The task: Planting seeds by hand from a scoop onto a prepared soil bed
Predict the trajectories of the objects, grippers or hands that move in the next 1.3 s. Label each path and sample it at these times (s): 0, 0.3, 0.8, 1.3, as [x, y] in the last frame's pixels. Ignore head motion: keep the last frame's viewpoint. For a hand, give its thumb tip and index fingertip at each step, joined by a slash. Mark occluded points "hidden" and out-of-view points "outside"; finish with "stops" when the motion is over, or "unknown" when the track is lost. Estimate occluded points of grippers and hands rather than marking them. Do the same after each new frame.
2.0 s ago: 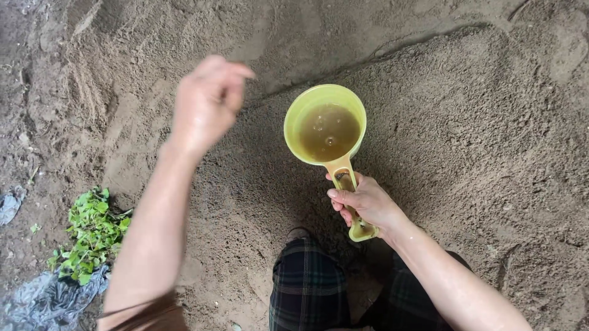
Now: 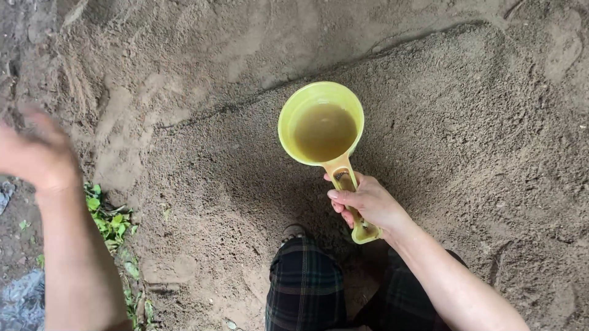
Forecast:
left hand: [81, 117]/[33, 92] [178, 150]/[160, 127] [331, 132]/[339, 133] [158, 80]/[162, 61]
right hand: [329, 194]/[324, 180] [331, 191]/[332, 184] [333, 191]/[342, 192] [336, 193]/[337, 184]

